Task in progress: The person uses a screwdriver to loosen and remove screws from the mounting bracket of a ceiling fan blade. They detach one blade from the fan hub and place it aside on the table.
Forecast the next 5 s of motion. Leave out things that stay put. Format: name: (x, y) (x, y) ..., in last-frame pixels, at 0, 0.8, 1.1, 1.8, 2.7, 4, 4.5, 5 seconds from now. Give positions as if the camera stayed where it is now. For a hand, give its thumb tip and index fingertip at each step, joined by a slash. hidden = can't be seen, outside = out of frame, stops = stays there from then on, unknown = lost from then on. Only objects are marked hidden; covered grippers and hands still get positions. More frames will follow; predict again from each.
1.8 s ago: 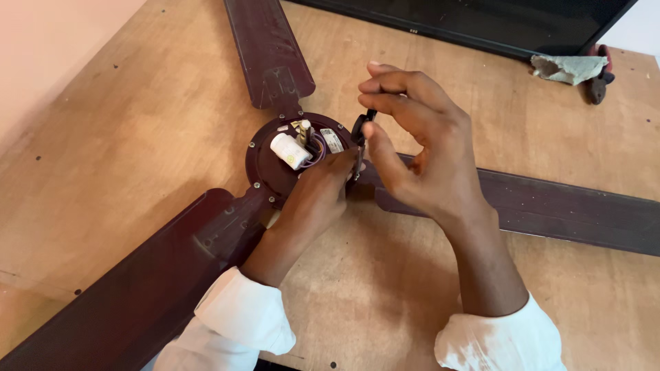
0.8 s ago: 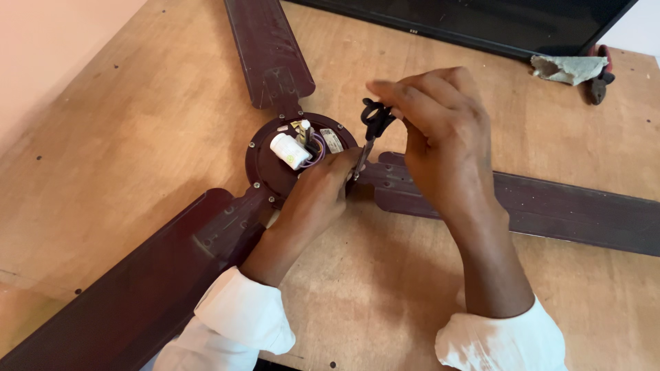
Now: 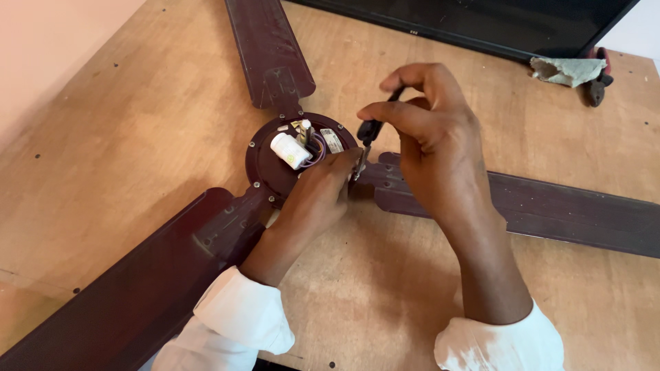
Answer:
black-handled scissors: (368, 137) (373, 130) (373, 131) (374, 132) (420, 109) (398, 123) (400, 127) (395, 123)
small metal screw: (355, 176) (354, 177) (354, 178) (355, 173) hidden (394, 308) stops
left hand: (338, 184)/(360, 150) (343, 181)/(359, 151) (343, 183)/(359, 154) (346, 182)/(360, 152) (361, 176)/(365, 153) (393, 245)/(393, 241) (392, 267)/(387, 243) (362, 176)/(365, 157)
right hand: (410, 125)/(370, 109) (403, 105)/(371, 88) (386, 101)/(377, 91) (400, 120)/(375, 111) (420, 98)/(437, 80) (391, 115)/(405, 96) (395, 116)/(406, 93) (388, 107)/(404, 88)

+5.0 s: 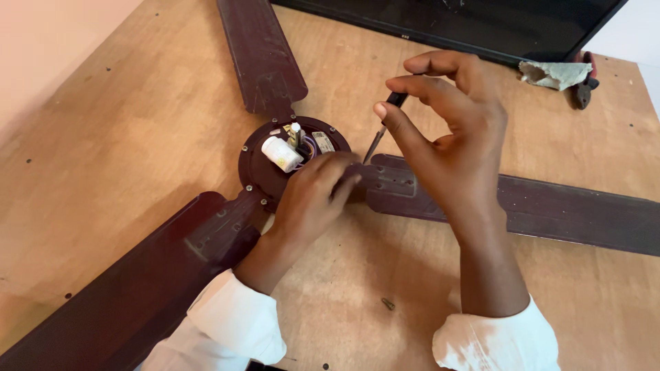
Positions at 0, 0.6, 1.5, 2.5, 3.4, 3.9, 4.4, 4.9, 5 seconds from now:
black-handled scissors: (387, 121) (370, 116) (364, 121) (360, 121) (357, 121) (358, 129) (355, 134) (358, 136) (360, 137)
left hand: (356, 174)/(358, 156) (348, 153)/(362, 132) (337, 165)/(356, 132) (338, 162)/(354, 132) (338, 160)/(354, 130) (338, 164)/(356, 138) stops
right hand: (379, 105)/(395, 86) (360, 118)/(372, 91) (378, 106)/(382, 89) (372, 103)/(369, 91) (372, 101)/(365, 81) (390, 106)/(359, 94) (389, 123)/(358, 117) (392, 123)/(364, 115) (393, 118)/(362, 113)

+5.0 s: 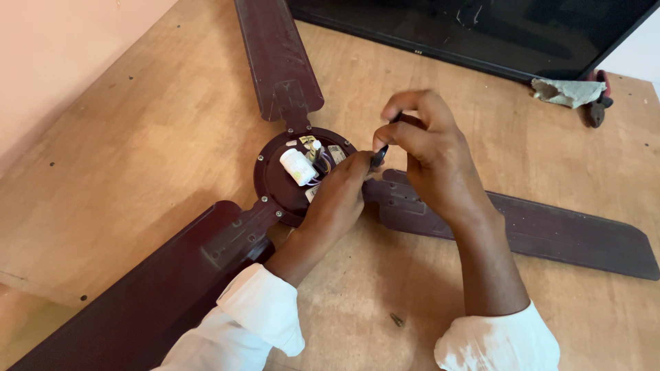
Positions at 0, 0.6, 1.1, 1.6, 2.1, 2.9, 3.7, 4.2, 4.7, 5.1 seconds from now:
black-handled scissors: (378, 157) (384, 154) (377, 142) (379, 145) (382, 144) (377, 137) (378, 143) (381, 139) (379, 136) (384, 132)
right hand: (411, 140)/(382, 134) (407, 127)/(394, 137) (387, 136)/(381, 128) (419, 139)/(378, 87) (419, 129)/(389, 122) (378, 124)/(383, 116) (413, 132)/(377, 112) (414, 124)/(379, 100) (405, 131)/(381, 97) (380, 128)/(384, 117)

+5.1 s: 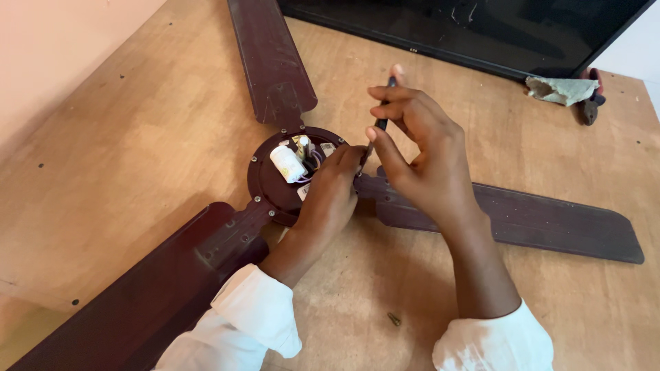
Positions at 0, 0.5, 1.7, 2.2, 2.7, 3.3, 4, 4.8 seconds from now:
right hand: (373, 127)/(376, 116) (407, 138)/(369, 99) (393, 128)/(368, 98) (390, 119)/(369, 110) (403, 113)/(384, 97) (413, 115)/(392, 88) (388, 119)/(376, 102) (379, 137)/(379, 118)

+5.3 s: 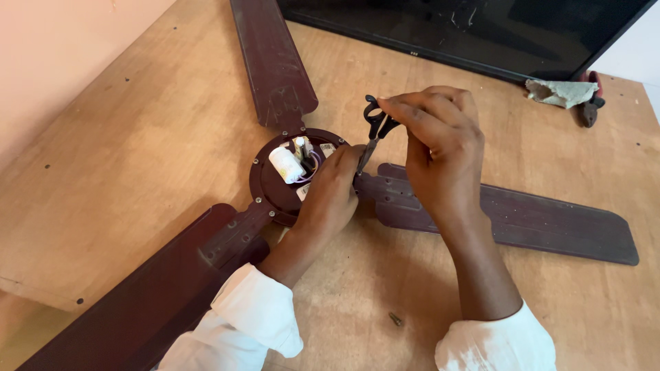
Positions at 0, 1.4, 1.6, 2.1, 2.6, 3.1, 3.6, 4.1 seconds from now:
right hand: (411, 117)/(385, 97) (392, 112)/(388, 105) (371, 137)/(385, 106) (403, 127)/(379, 107) (383, 121)/(390, 94) (397, 122)/(370, 111) (371, 119)/(393, 111) (400, 119)/(380, 102)

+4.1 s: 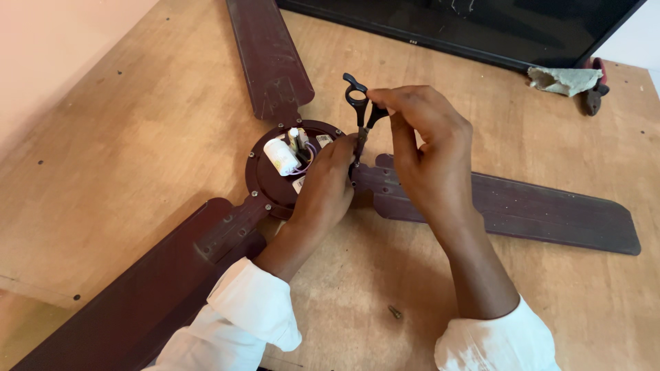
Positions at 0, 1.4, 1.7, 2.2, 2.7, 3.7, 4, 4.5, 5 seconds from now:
black-handled scissors: (364, 126) (366, 126) (374, 126) (369, 126) (381, 122) (367, 134) (374, 145) (383, 146) (397, 147)
left hand: (343, 179)/(355, 138) (342, 175)/(356, 145) (342, 176)/(357, 143) (343, 177)/(359, 143) (343, 177)/(358, 143) (341, 180)/(357, 142) (340, 175)/(360, 154) (356, 160)/(355, 153) (375, 187)/(387, 179)
right hand: (396, 106)/(374, 88) (393, 110)/(369, 87) (397, 104)/(388, 88) (384, 115)/(388, 81) (407, 102)/(394, 83) (390, 121)/(389, 84) (405, 121)/(402, 83) (419, 116)/(421, 75) (437, 106)/(449, 63)

